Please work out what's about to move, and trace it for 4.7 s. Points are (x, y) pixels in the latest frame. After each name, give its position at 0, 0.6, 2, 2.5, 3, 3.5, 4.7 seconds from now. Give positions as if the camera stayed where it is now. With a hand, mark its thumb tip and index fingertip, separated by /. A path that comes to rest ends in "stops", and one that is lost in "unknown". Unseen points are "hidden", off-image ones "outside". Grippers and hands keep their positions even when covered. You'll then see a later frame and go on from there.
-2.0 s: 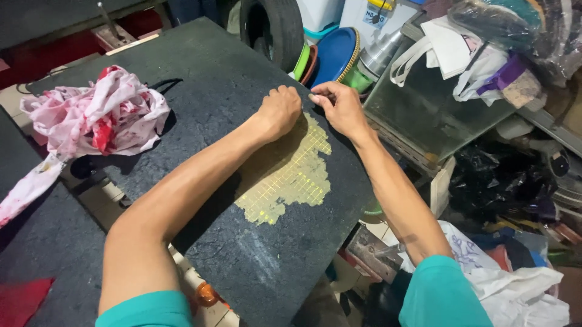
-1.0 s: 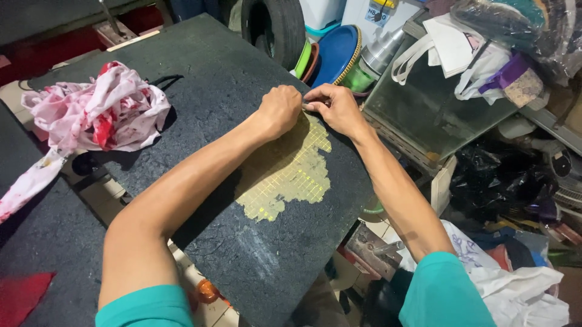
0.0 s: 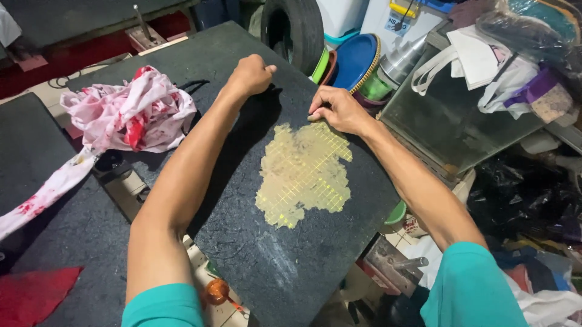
left hand: (276, 67)/(260, 78) (284, 86)/(279, 85) (283, 90)/(280, 92) (306, 113)/(298, 108) (313, 115)/(302, 109) (313, 114)/(302, 112) (311, 116)/(308, 108)
right hand: (316, 111)/(313, 114) (305, 114)/(309, 111) (304, 113)/(307, 114) (306, 108)/(307, 108) (309, 105)/(308, 107) (310, 104)/(309, 105) (317, 108)/(318, 98)

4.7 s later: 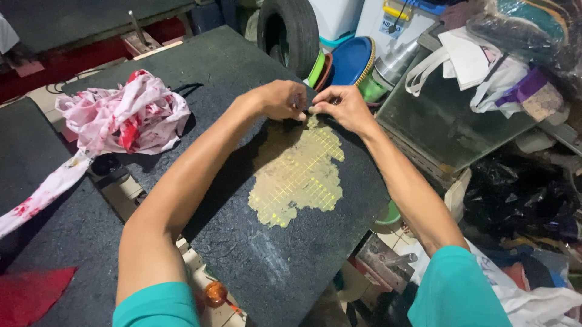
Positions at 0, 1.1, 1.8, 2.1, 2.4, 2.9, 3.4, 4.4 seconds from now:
small metal scraper blade: (310, 109) (326, 90) (309, 107) (303, 127) (300, 126) (297, 123) (299, 120) (298, 113)
left hand: (304, 117)/(302, 109) (304, 126)/(309, 123) (303, 120)/(298, 118) (297, 123)/(300, 117) (301, 121)/(307, 112) (289, 80)/(290, 82) (280, 113)/(283, 103) (287, 123)/(291, 110)
right hand: (311, 109)/(312, 99) (323, 88)/(326, 85) (311, 109)/(308, 103) (304, 129)/(303, 114) (299, 128)/(298, 122) (302, 113)/(301, 119) (297, 119)/(297, 116) (295, 110)/(297, 110)

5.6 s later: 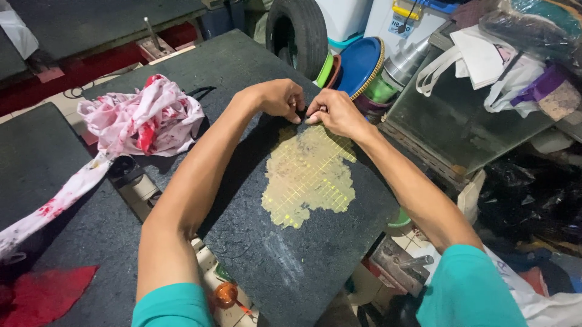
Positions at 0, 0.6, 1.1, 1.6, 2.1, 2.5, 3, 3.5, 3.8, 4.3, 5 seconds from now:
small metal scraper blade: (309, 121) (307, 117) (306, 115) (307, 113) (311, 121) (312, 126) (312, 120) (313, 111) (319, 85) (327, 94) (328, 100)
left hand: (299, 122)/(301, 110) (300, 122)/(302, 110) (299, 121)/(301, 110) (287, 99)/(282, 92) (297, 112)/(297, 102) (296, 113)/(297, 104) (295, 113)/(298, 103) (296, 111)/(297, 102) (303, 113)/(304, 106) (320, 111)/(318, 106) (316, 108)/(314, 105)
right hand: (308, 121)/(307, 116) (306, 116)/(310, 112) (305, 116)/(310, 110) (314, 104)/(314, 106) (311, 122)/(313, 108) (310, 127)/(309, 111) (313, 119)/(313, 113) (312, 107)/(313, 108) (320, 91)/(324, 84) (333, 96)/(343, 79) (331, 102)/(333, 97)

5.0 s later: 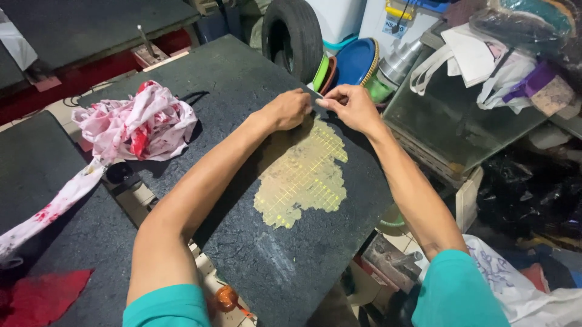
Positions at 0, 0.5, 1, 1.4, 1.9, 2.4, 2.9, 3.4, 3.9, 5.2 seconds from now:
small metal scraper blade: (317, 101) (324, 94) (327, 93) (323, 95) (323, 93) (316, 91) (321, 81) (324, 79) (323, 82) (314, 90)
left hand: (308, 109)/(306, 107) (313, 113)/(313, 106) (312, 110)/(308, 108) (318, 116)/(312, 110) (304, 92)/(298, 93) (317, 79)/(317, 83) (322, 73)/(329, 79) (322, 70)/(329, 74) (324, 78)/(321, 71) (295, 81)/(294, 75)
right hand: (320, 103)/(322, 98) (328, 95)/(331, 90) (328, 93)/(331, 90) (327, 95)/(331, 90) (326, 93)/(328, 87) (318, 93)/(323, 80) (326, 82)/(327, 73) (329, 77)/(332, 71) (329, 83)/(330, 77) (320, 93)/(316, 76)

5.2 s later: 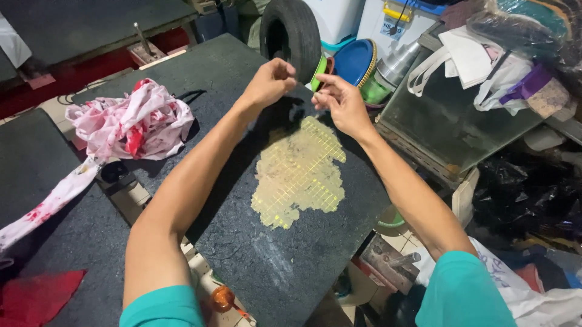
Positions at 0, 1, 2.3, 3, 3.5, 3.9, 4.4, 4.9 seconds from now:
small metal scraper blade: (312, 90) (309, 117) (324, 81) (322, 78) (313, 91) (312, 91) (305, 111) (252, 172)
left hand: (293, 81)/(292, 75) (299, 112)/(298, 104) (328, 92)/(328, 70) (325, 79)/(328, 73) (282, 49)/(286, 66) (277, 136)/(282, 131) (258, 171)/(263, 168) (248, 166)/(252, 165)
right hand: (318, 93)/(315, 76) (307, 120)/(307, 111) (316, 87)/(326, 72) (327, 74)/(323, 67) (317, 90)/(318, 96) (314, 99)/(312, 99) (306, 108)/(308, 103) (254, 173)/(251, 160)

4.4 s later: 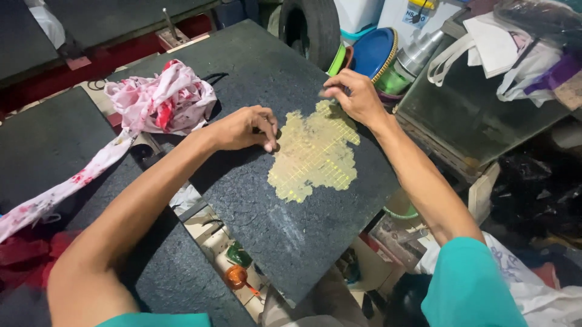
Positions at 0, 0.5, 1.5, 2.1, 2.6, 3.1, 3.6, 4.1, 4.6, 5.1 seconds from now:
small metal scraper blade: (323, 94) (270, 149) (262, 151) (265, 151) (259, 145) (266, 105) (276, 125) (287, 97) (289, 98) (276, 136)
left hand: (275, 149)/(281, 147) (267, 144)/(270, 143) (255, 99)/(258, 95) (254, 97)/(256, 95) (256, 103)/(258, 99) (257, 146)/(263, 121) (272, 138)/(267, 137) (269, 136)/(264, 134) stops
right hand: (324, 90)/(326, 86) (272, 150)/(269, 139) (261, 144)/(264, 143) (262, 145)/(258, 146) (258, 139)/(256, 138) (267, 101)/(265, 104) (278, 118)/(279, 110) (289, 93)/(289, 105) (291, 90)/(286, 100) (276, 132)/(273, 123)

